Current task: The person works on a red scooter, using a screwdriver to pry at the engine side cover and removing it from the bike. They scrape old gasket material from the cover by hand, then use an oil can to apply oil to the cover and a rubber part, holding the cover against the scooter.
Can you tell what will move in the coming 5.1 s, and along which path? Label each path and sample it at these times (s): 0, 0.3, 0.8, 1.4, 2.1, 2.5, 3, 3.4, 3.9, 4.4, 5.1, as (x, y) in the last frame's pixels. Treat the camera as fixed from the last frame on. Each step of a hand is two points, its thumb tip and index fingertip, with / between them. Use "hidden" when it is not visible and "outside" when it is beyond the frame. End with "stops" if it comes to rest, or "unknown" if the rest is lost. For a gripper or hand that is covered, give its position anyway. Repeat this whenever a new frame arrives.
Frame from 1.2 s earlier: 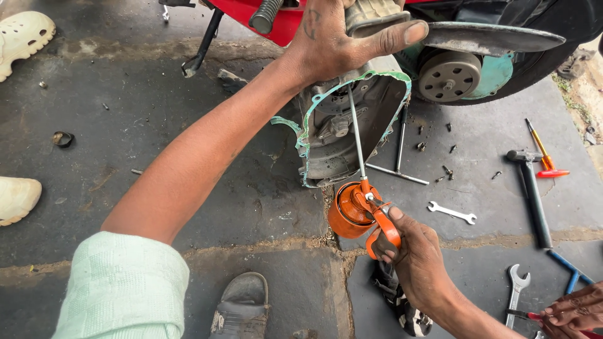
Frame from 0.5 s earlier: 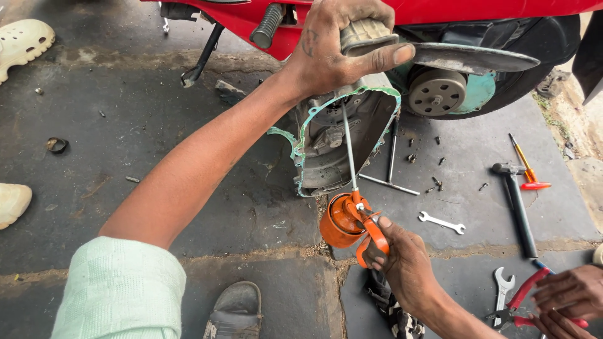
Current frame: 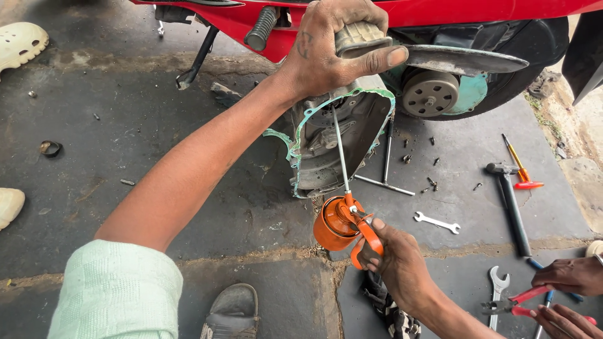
grey metal engine side cover: (341, 126) (341, 126) (355, 128) (359, 129) (363, 129) (350, 125) (367, 134) (378, 143) (380, 134) (375, 115) (344, 105)
orange oil can: (339, 223) (356, 224) (360, 224) (349, 233) (417, 247) (467, 275) (467, 267) stops
left hand: (399, 69)/(380, 43) (380, 77)/(383, 50) (416, 91)/(419, 59) (428, 90)/(425, 55) (409, 117)/(399, 11) (362, 127)/(363, 14) (373, 144)/(408, 44) (386, 149)/(425, 62) (411, 86)/(445, 77) (413, 65)/(425, 58) (357, 51)/(363, 44)
right hand: (380, 220)/(371, 243) (402, 225)/(382, 245) (402, 221)/(385, 241) (392, 230)/(369, 242) (466, 254)/(443, 260) (540, 258)/(531, 257) (538, 295)/(537, 288) (479, 177)/(504, 119) (441, 101)/(453, 87) (427, 99)/(445, 79) (389, 175)/(400, 155)

